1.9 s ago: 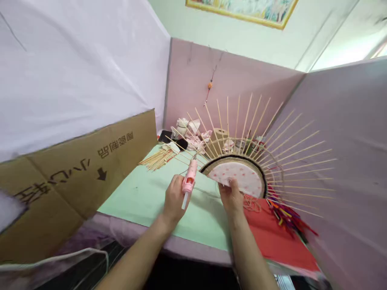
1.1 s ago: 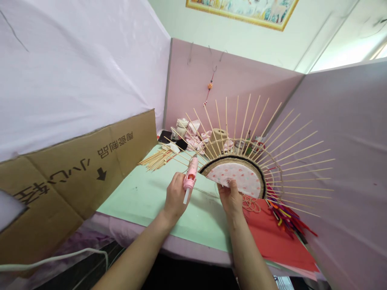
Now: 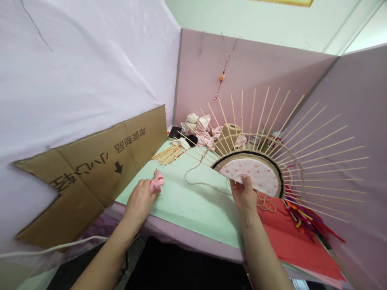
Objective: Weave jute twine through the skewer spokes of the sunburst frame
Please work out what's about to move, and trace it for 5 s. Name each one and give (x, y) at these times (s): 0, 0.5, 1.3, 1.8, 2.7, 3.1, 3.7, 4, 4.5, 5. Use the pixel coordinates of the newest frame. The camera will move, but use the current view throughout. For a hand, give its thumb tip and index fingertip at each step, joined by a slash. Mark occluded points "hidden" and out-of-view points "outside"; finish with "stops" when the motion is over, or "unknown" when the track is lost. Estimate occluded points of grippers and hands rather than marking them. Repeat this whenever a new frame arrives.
sunburst frame with skewer spokes: (252, 160) (251, 160) (252, 162) (252, 161) (256, 160) (259, 161) (259, 162) (259, 163) (258, 163) (257, 160)
length of jute twine: (200, 164) (200, 162) (202, 155) (204, 155) (202, 165) (205, 160) (209, 151) stops
left hand: (157, 186)/(153, 189) (166, 181)/(161, 171) (203, 150)/(203, 154) (204, 152)/(202, 154) (191, 159)/(188, 158) (203, 153)/(198, 156) (212, 146)/(206, 147) (213, 146)/(206, 146) (212, 145)/(204, 145) (217, 150)/(198, 142)

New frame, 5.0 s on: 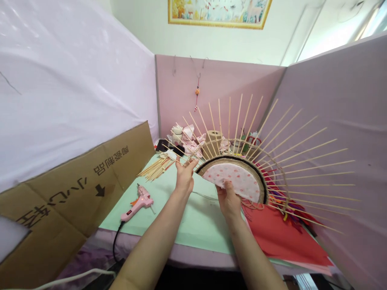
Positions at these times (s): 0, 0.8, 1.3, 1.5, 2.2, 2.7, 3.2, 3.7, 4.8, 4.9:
length of jute twine: (191, 162) (185, 175) (188, 172) (188, 172) (187, 174) (187, 172) (190, 158) (193, 154) (191, 167) (190, 168)
left hand: (197, 160)/(181, 154) (179, 173)/(180, 180) (152, 196)/(146, 186) (142, 211)/(140, 198) (128, 220)/(131, 213) (145, 194)/(142, 193) (191, 168)/(190, 155) (191, 162)/(195, 148) (192, 168)/(197, 169) (192, 170)/(196, 172)

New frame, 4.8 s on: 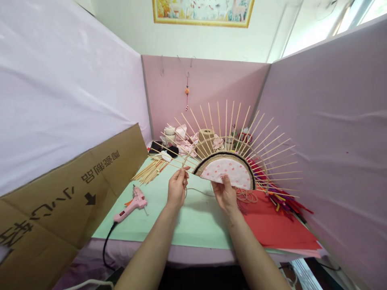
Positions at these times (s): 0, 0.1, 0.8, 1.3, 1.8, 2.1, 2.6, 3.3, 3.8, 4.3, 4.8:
length of jute twine: (184, 168) (183, 168) (188, 154) (187, 155) (184, 164) (184, 165) (182, 167) (179, 172) (179, 174) (180, 172) (182, 167)
left hand: (184, 168)/(190, 169) (184, 170)/(190, 172) (187, 155)/(186, 154) (187, 158)/(182, 151) (182, 167)/(178, 164) (186, 166)/(183, 165) (184, 168)/(182, 170) (181, 176)/(179, 173) (122, 222)/(124, 213) (125, 220)/(126, 209) (179, 168)/(176, 161)

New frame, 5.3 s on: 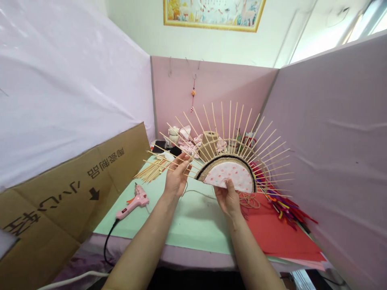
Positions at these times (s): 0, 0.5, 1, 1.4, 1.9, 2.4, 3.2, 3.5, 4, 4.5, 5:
sunburst frame with skewer spokes: (229, 163) (229, 161) (222, 161) (220, 161) (220, 161) (219, 162) (227, 162) stops
length of jute twine: (189, 164) (195, 165) (191, 158) (191, 157) (190, 155) (187, 156) (185, 171) stops
left hand: (188, 162)/(185, 155) (184, 161)/(187, 148) (191, 150)/(192, 146) (196, 151)/(193, 146) (194, 146)/(195, 143) (196, 143)/(200, 145) (180, 168)/(185, 169) (178, 175)/(182, 170) (183, 173)/(182, 171) (184, 174)/(183, 172) (185, 175)/(184, 174)

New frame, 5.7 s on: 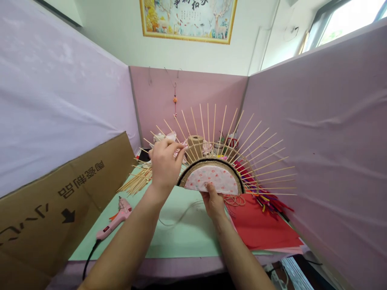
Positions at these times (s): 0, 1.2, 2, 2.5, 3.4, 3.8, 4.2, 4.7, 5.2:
length of jute twine: (184, 147) (187, 141) (186, 145) (185, 147) (185, 148) (181, 153) (180, 153) (182, 154) (180, 158)
left hand: (184, 150)/(184, 149) (190, 146)/(193, 146) (187, 147)/(188, 148) (185, 148)/(186, 150) (186, 151)/(186, 150) (180, 153)/(180, 151) (180, 155)/(178, 155) (182, 155)/(181, 155) (181, 159)/(181, 160)
right hand: (207, 182)/(212, 177) (209, 182)/(212, 178) (209, 181)/(213, 176) (211, 181)/(215, 177) (214, 180)/(216, 178) (215, 180)/(218, 178) stops

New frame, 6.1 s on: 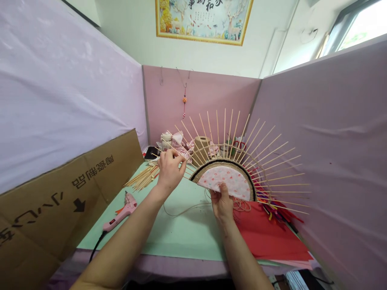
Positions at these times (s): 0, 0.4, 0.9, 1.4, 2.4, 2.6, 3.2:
length of jute twine: (186, 161) (180, 170) (180, 173) (181, 173) (180, 174) stops
left hand: (185, 161)/(185, 162) (176, 171)/(171, 169) (182, 172)/(180, 171) (182, 173)/(181, 170) (181, 176)/(182, 170) stops

